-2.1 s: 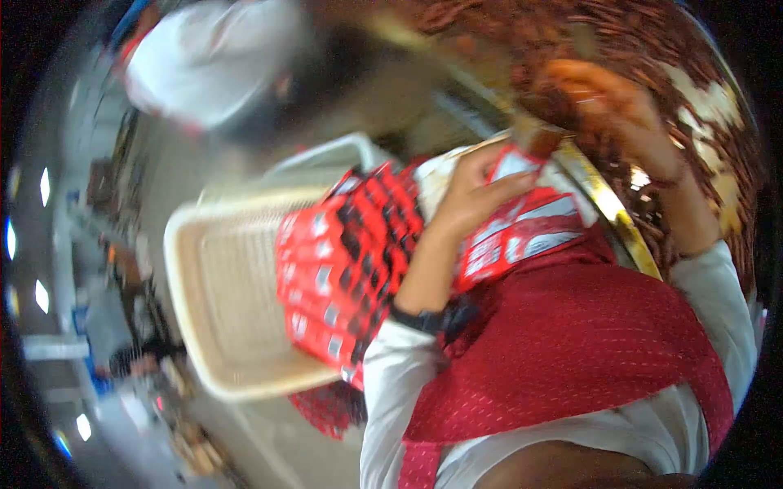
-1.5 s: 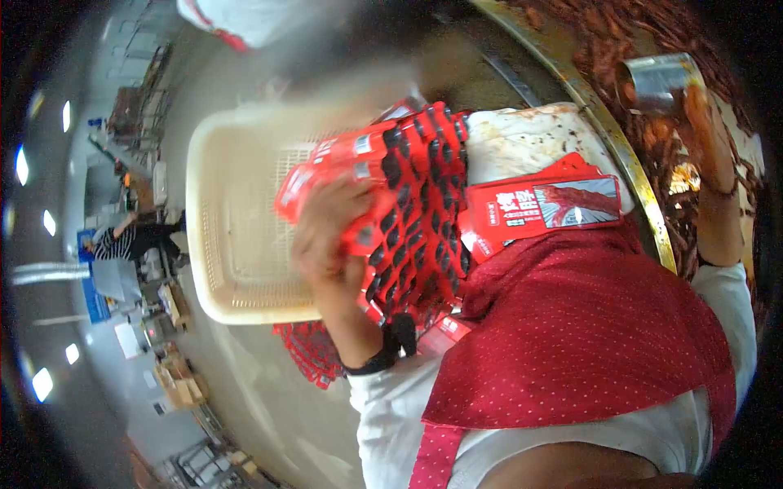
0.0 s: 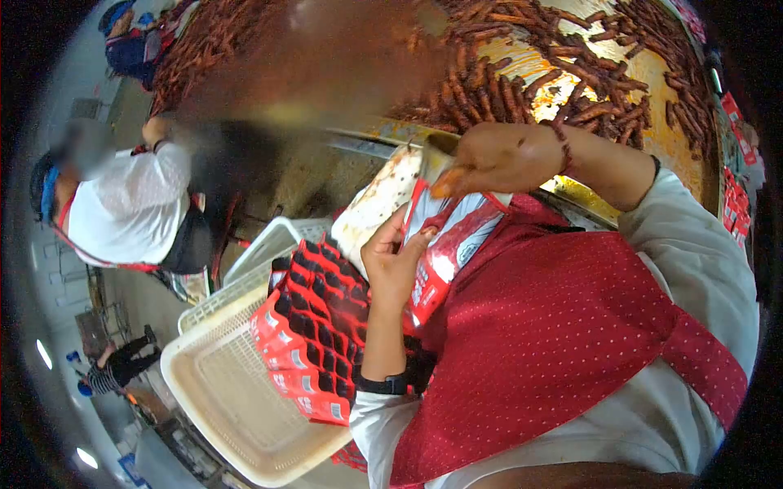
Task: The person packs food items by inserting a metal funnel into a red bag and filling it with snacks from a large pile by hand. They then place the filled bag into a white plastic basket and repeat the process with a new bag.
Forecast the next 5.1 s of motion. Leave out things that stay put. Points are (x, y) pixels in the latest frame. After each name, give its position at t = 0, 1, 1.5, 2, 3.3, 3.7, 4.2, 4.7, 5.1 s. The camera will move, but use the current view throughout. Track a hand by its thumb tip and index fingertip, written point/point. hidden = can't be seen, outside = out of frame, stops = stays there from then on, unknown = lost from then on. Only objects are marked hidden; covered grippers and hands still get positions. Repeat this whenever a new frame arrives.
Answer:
metal funnel: (440, 159) (362, 158) (343, 237) (346, 148) (445, 186) (395, 202) (424, 153) (412, 234) (424, 108)
red snack bag: (425, 244) (369, 244) (304, 342) hidden hidden hidden hidden hidden hidden
red snack bag: (467, 238) (467, 238) (467, 238) (467, 238) (427, 266) (407, 274) (416, 238) (402, 256) (282, 351)
left hand: (431, 234)/(419, 211) (379, 199)/(376, 185) (344, 315)/(313, 292) (371, 342)/(330, 327) (447, 246)/(440, 220) (409, 245)/(397, 223) (428, 205)/(425, 186) (370, 320)/(354, 293) (335, 364)/(312, 353)
right hand: (443, 199)/(459, 199) (347, 126)/(326, 113) (354, 265)/(377, 239) (348, 124)/(343, 139) (456, 241)/(466, 211) (479, 83)/(476, 75) (448, 19)/(441, 40) (431, 262)/(420, 224) (449, 100)/(433, 112)

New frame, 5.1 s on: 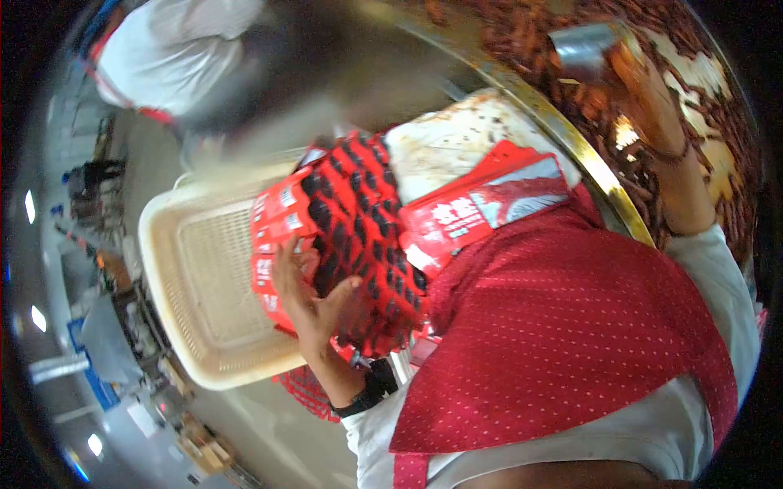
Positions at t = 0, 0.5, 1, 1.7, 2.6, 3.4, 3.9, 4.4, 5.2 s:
metal funnel: (585, 51) (634, 55) (599, 90) (510, 134) (564, 134) (603, 65) (573, 100) (591, 124) (505, 98)
red snack bag: (487, 208) (506, 195) (504, 199) (454, 217) (527, 148) hidden hidden hidden hidden
red snack bag: hidden hidden hidden (512, 201) (512, 201) (507, 194) (494, 183) (489, 183) (459, 194)
left hand: (347, 268)/(326, 246) (504, 170)/(500, 165) (520, 202)/(513, 203) (511, 170)/(507, 146) (539, 167)/(526, 144) (512, 176)/(498, 158) (501, 191)/(496, 169) (522, 178)/(518, 167) (501, 135)/(499, 122)
right hand: (612, 58)/(586, 60) (659, 52)/(631, 60) (621, 75)/(596, 85) (600, 83)/(587, 72) (556, 185)/(552, 141) (640, 55)/(600, 57) (604, 85)/(571, 78) (604, 104)/(579, 136) (553, 45)/(526, 25)

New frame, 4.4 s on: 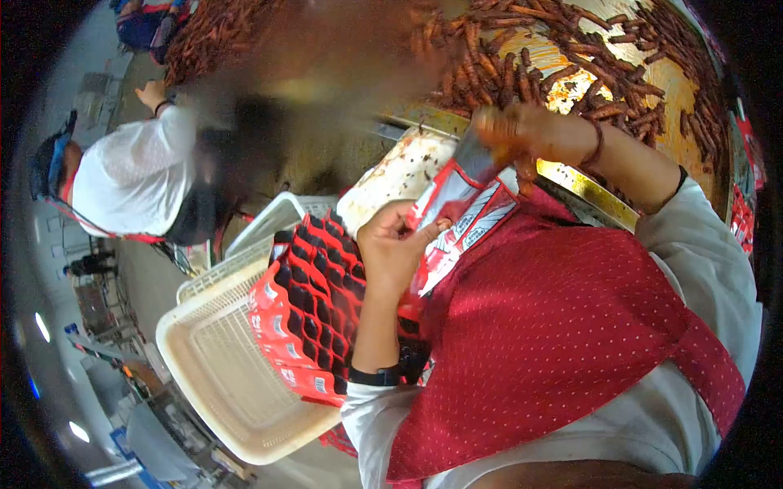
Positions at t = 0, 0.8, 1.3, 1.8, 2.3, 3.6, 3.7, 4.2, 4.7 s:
metal funnel: (481, 147) (403, 152) (382, 103) (436, 52) (498, 46) (399, 160) (393, 152) (423, 162) (348, 245)
red snack bag: (437, 220) (414, 240) (413, 198) (272, 321) hidden hidden hidden hidden hidden
red snack bag: (481, 222) (481, 222) (481, 222) (481, 222) (449, 222) (398, 236) (394, 230) (402, 212) (313, 299)
left hand: (441, 222)/(434, 214) (409, 191)/(406, 176) (417, 154)/(407, 119) (263, 307)/(254, 299) (454, 211)/(438, 193) (418, 202)/(410, 175) (411, 190)/(405, 173) (435, 219)/(424, 192) (356, 292)/(329, 257)
right hand: (482, 123)/(478, 161) (441, 65)/(407, 60) (428, 136)/(396, 101) (460, 35)/(433, 48) (522, 20)/(488, 29) (466, 88)/(452, 81) (462, 63)/(452, 54) (430, 138)/(443, 128) (371, 303)/(358, 259)

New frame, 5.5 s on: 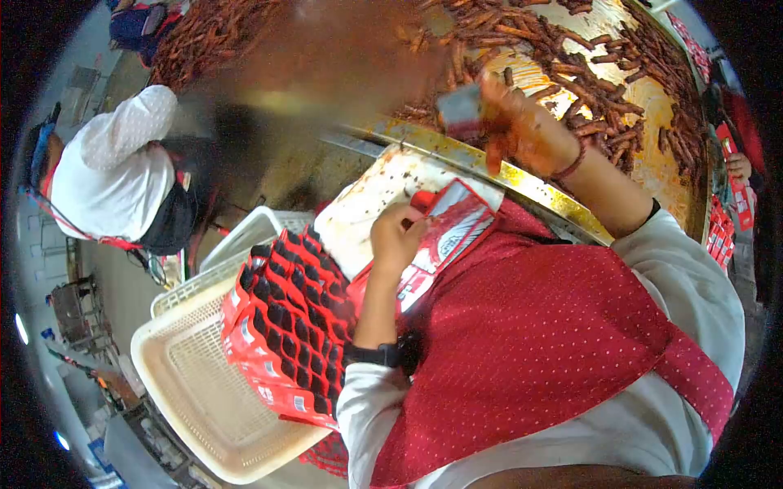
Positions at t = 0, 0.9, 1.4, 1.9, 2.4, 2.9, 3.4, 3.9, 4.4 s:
metal funnel: (466, 110) (472, 145) (469, 149) (403, 181) (441, 132) (382, 196) (473, 56) (501, 73) (491, 107)
red snack bag: (440, 235) (400, 241) (393, 232) (381, 271) (408, 233) (341, 242) hidden hidden hidden
red snack bag: hidden (443, 242) (443, 242) (443, 242) (443, 242) (443, 242) (443, 242) (441, 243) (425, 243)
left hand: (435, 230)/(421, 218) (407, 226)/(410, 223) (423, 225)/(412, 199) (405, 224)/(401, 198) (433, 181)/(435, 165) (307, 298)/(292, 264) (383, 268)/(360, 224) (422, 234)/(421, 231) (432, 244)/(433, 237)
right hand: (494, 78)/(455, 107) (490, 108)/(464, 139) (466, 187)/(472, 185) (507, 125)/(515, 114) (474, 101)/(455, 80) (407, 201)/(405, 203) (513, 21)/(475, 36) (524, 52)/(495, 63) (518, 74)/(487, 100)

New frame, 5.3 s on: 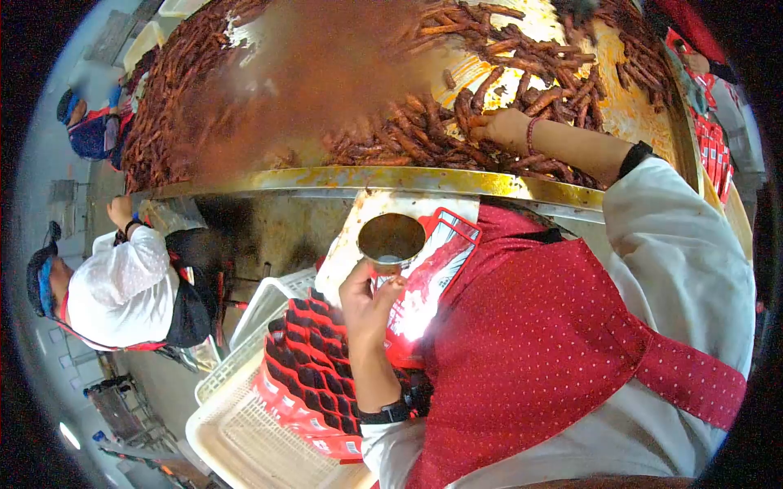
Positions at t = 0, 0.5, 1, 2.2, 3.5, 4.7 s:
metal funnel: (391, 242) (397, 198) (398, 195) (423, 59) (396, 237) (349, 156)
red snack bag: (394, 300) (400, 283) (404, 274) hidden hidden hidden
red snack bag: (445, 251) (445, 251) (445, 251) (413, 267) (399, 308) outside
sauced snack stick: hidden (446, 72) (390, 188) hidden hidden hidden
left hand: (400, 277)/(391, 262) (406, 238)/(401, 220) (403, 243)/(398, 221) (412, 265)/(402, 255) (406, 274)/(401, 260) (311, 479)/(296, 476)
right hand: (499, 138)/(478, 134) (467, 61)/(455, 66) (409, 179)/(371, 141) (446, 13)/(408, 45) (489, 106)/(480, 95) (358, 135)/(363, 151)

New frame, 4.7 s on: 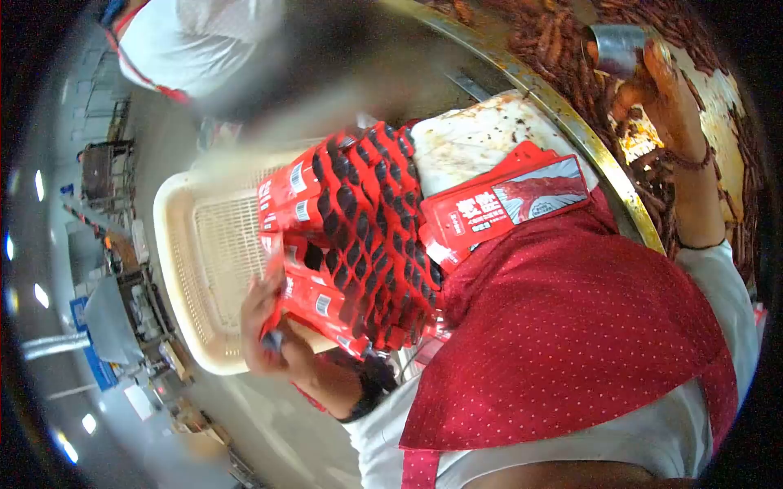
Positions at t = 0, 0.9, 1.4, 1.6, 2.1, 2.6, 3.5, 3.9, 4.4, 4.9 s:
metal funnel: (618, 51) (684, 79) (639, 106) (623, 126) (624, 125) (547, 112) (597, 85) (576, 82) (604, 88) (641, 26)
red snack bag: (508, 208) (516, 200) (485, 205) (478, 187) (450, 228) (448, 215) (486, 184) (487, 183) (478, 167) (329, 216)
sauced snack stick: hidden hidden hidden hidden hidden (639, 88) (672, 31) (648, 49) hidden hidden
left hand: (281, 310)/(269, 295) (534, 187)/(534, 176) (531, 186)/(528, 185) (541, 175)/(537, 162) (575, 184)/(570, 156) (552, 154)/(538, 130) (589, 133)/(585, 108) (579, 140)/(570, 104) (558, 155)/(550, 108) (286, 292)/(285, 250)
right hand: (648, 50)/(621, 59) (710, 87)/(686, 76) (665, 91)/(631, 96) (645, 108)/(616, 122) (641, 166)/(615, 160) (640, 96)/(646, 103) (669, 35)/(655, 30) (660, 83)/(640, 58) (634, 103)/(625, 72) (677, 47)/(632, 32)

